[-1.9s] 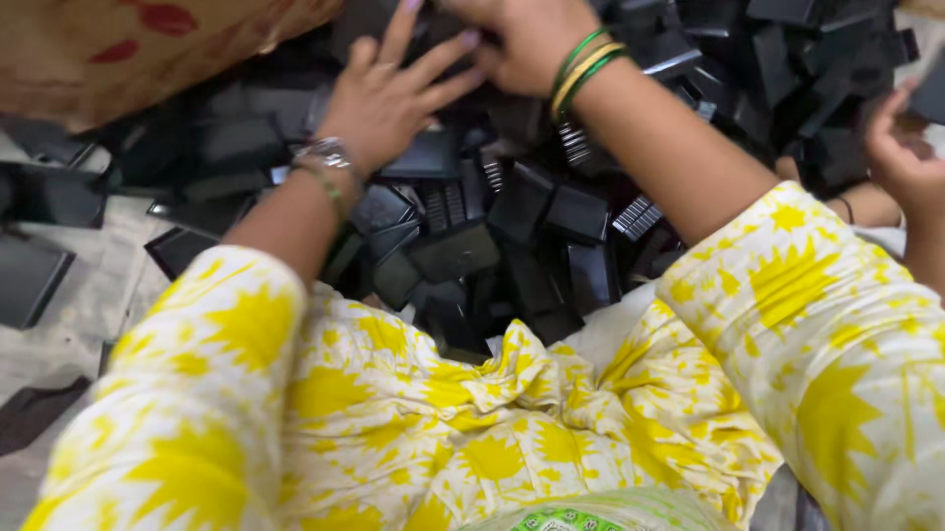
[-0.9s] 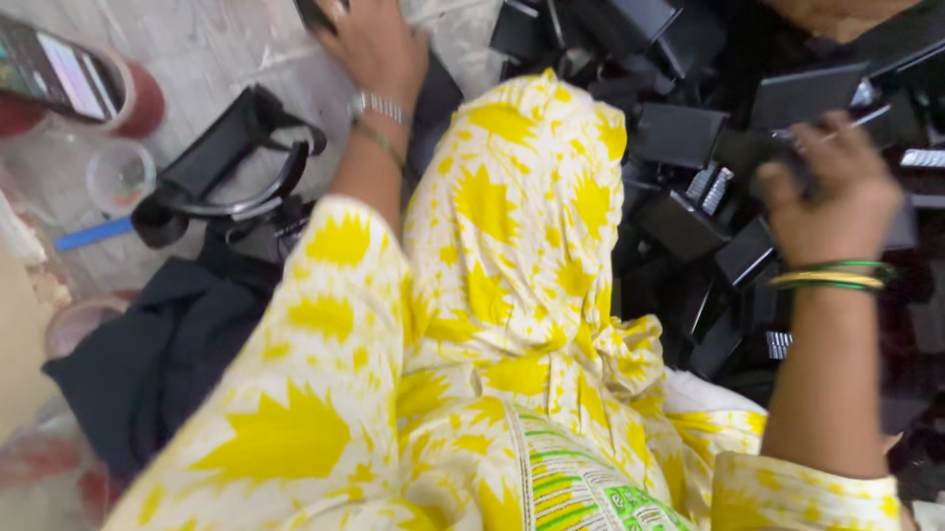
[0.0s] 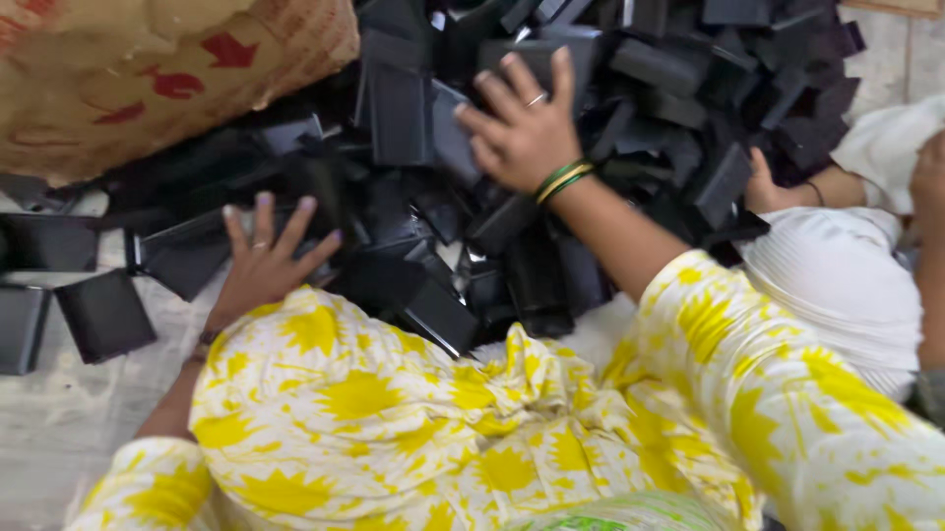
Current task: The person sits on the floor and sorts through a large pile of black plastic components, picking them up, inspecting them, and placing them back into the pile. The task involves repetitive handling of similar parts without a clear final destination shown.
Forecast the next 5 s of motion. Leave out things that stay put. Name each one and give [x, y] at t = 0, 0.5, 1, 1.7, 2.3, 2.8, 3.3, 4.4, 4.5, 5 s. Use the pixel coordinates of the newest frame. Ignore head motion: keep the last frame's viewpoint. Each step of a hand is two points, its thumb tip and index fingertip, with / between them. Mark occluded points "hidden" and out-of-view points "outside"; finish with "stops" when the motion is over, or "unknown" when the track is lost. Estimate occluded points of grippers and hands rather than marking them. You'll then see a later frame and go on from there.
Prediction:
cardboard box with red print: [162, 77] [162, 77] [114, 112] [31, 172] [142, 219] [210, 249] stops
black plastic case half: hidden hidden hidden hidden hidden hidden [440, 208] [445, 251] [439, 253] [458, 266]
black plastic ribbed case half: hidden hidden hidden hidden hidden hidden [516, 245] [536, 266] [540, 247] [480, 250]
left hand: [330, 281]/[336, 237] [404, 130]/[433, 110] unknown
right hand: [476, 146]/[466, 119] [506, 34]/[503, 9] [577, 276]/[572, 262] [574, 268]/[573, 257] [586, 269]/[583, 260] [607, 230]/[606, 221] [540, 229]/[552, 187] [525, 262]/[548, 216] [541, 253]/[553, 205] [492, 283]/[484, 251]

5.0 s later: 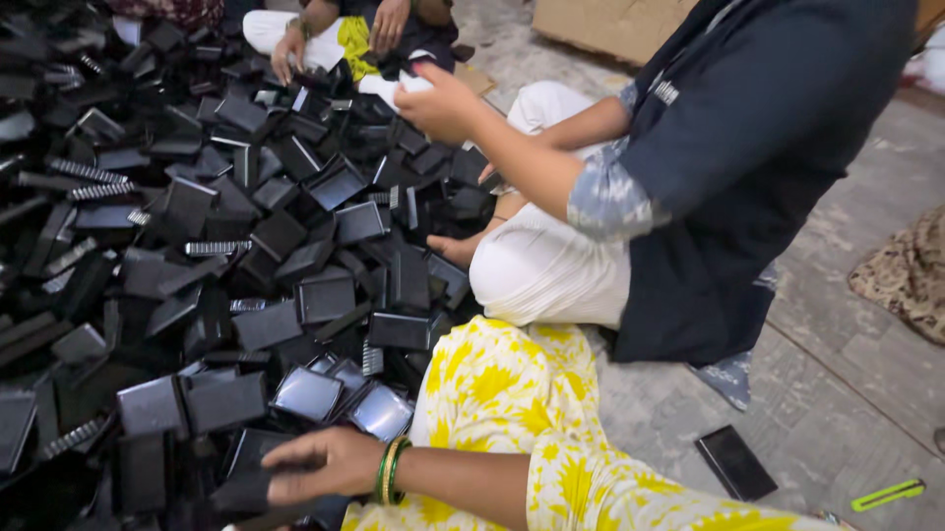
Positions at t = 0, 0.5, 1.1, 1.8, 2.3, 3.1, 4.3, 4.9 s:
black plastic case half: [243, 513] [269, 506] [142, 507] hidden hidden hidden hidden hidden
black plastic ribbed case half: [258, 479] [290, 493] [154, 488] hidden hidden hidden hidden hidden
black plastic ribbed case: hidden hidden hidden hidden hidden [246, 528] [273, 486] [284, 501]
left hand: [249, 482]/[249, 452] [257, 511]/[252, 482] outside outside unknown
right hand: [287, 496]/[274, 473] [304, 486]/[286, 477] [325, 444]/[310, 438] [383, 337]/[376, 335] [411, 290]/[405, 287] [286, 510]/[286, 486] [317, 458]/[306, 449] [312, 496]/[283, 477]

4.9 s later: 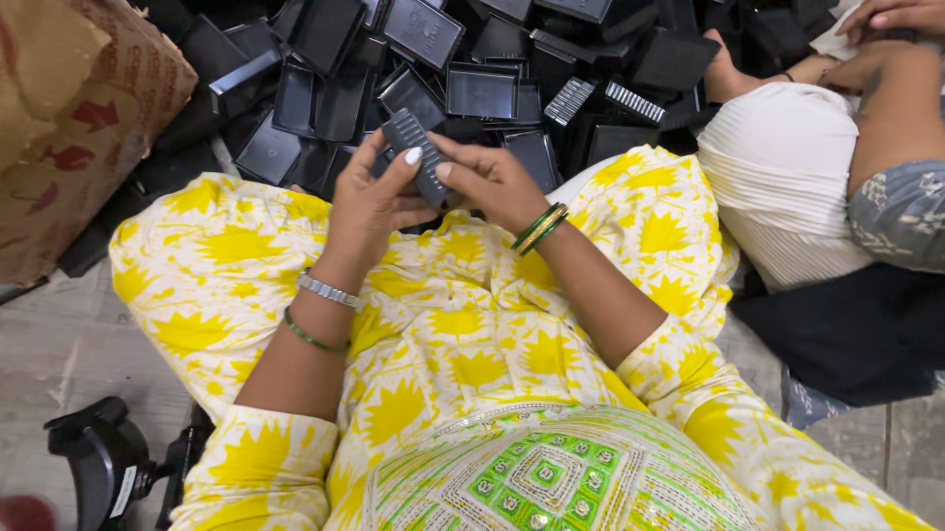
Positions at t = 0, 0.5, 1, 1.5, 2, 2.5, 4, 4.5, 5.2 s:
black plastic case half: hidden hidden hidden [465, 170] [379, 151] [403, 154] hidden hidden hidden
black plastic ribbed case half: [481, 91] [481, 91] [481, 91] [481, 91] [486, 83] [452, 148] hidden hidden hidden
black plastic case half: hidden hidden hidden hidden hidden hidden hidden [381, 139] [350, 130]
left hand: [408, 158]/[402, 131] [370, 148]/[376, 132] [125, 42]/[99, 35] [416, 163]/[427, 156] [332, 128]/[343, 102] [394, 144]/[387, 99] [113, 44]/outside [331, 114]/[352, 103] [331, 105]/[326, 85]
right hand: [443, 171]/[426, 136] [443, 167]/[427, 146] [508, 168]/[518, 162] [473, 149]/[482, 154] [490, 130]/[487, 103] [471, 137]/[466, 113] [503, 126]/[507, 115] [411, 72]/[404, 42] [434, 91]/[446, 59]

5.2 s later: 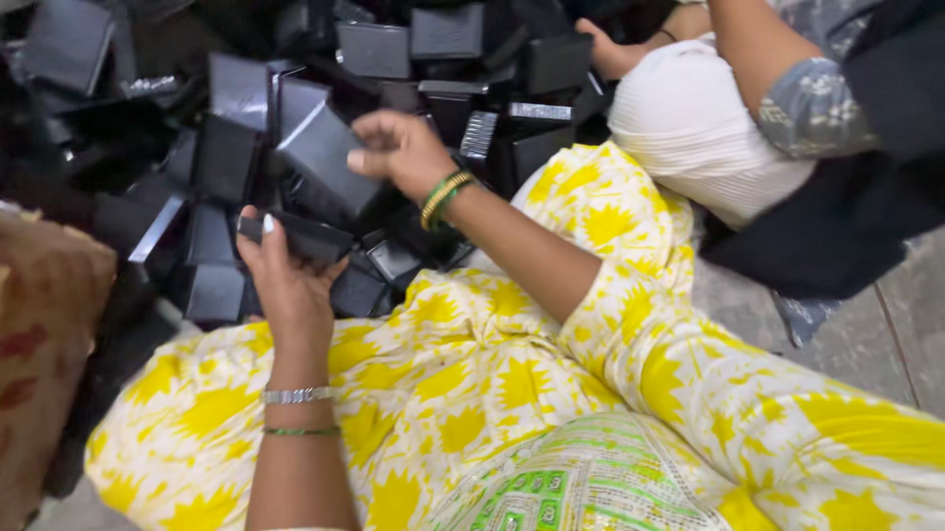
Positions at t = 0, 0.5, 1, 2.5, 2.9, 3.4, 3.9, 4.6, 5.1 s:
black plastic case half: [295, 236] [299, 238] [280, 246] [341, 212] [357, 209] hidden hidden hidden hidden
left hand: [268, 223]/[255, 203] [231, 248]/[251, 223] [205, 269]/[231, 236] [341, 217]/[313, 191] [339, 219]/[320, 192] unknown

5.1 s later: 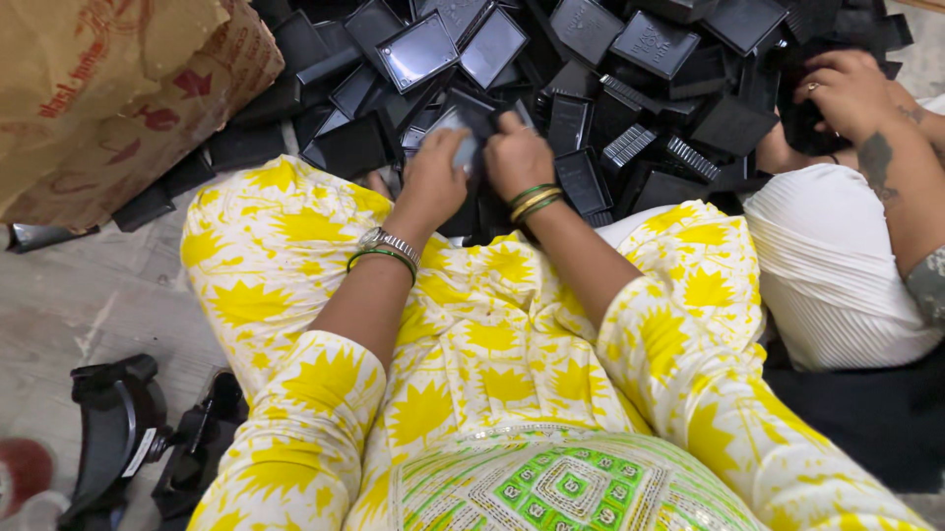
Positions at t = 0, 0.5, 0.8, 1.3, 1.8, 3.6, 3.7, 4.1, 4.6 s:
black plastic case half: [475, 112] [461, 131] [432, 115] [436, 108] [474, 126] hidden hidden hidden hidden
black plastic ribbed case half: hidden hidden [555, 26] [465, 109] [492, 126] hidden hidden hidden hidden
left hand: [457, 166]/[463, 133] [464, 120]/[465, 134] [396, 86]/[433, 99] [424, 94]/[424, 76] [485, 132]/[467, 92] unknown
right hand: [485, 146]/[494, 151] [480, 157]/[489, 153] [523, 54]/[541, 31] [478, 131]/[483, 99] [484, 153]/[490, 102] [513, 165]/[520, 140] [492, 189]/[499, 158] [468, 231]/[456, 176] [484, 191]/[513, 128]

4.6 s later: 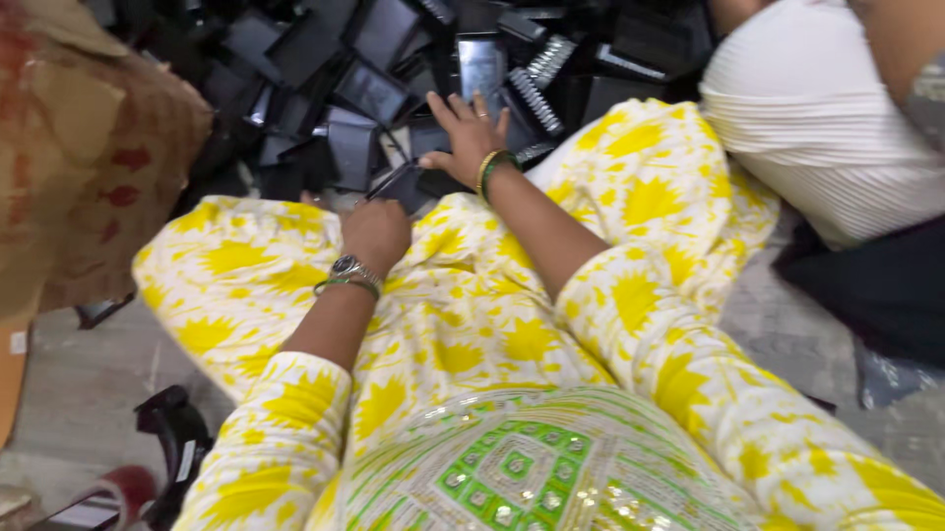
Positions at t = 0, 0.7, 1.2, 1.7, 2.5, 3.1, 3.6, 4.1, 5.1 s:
glossy black plastic tray: hidden hidden hidden hidden [321, 34] [314, 46] [318, 56] [305, 48] [285, 47]
left hand: [409, 207]/[393, 205] [452, 209]/[433, 220] [471, 190]/[457, 192] [457, 215]/[441, 214] [343, 39]/[294, 13] [357, 32]/[320, 25] [352, 32]/[327, 38] [350, 40]/[320, 30] [293, 42]/[274, 35]
right hand: [420, 162]/[426, 88] [443, 89]/[457, 62] [416, 159]/[418, 138] [439, 164]/[439, 134] [457, 142]/[463, 114] [373, 43]/[373, 28] [400, 92]/[402, 88] [440, 215]/[431, 208] outside

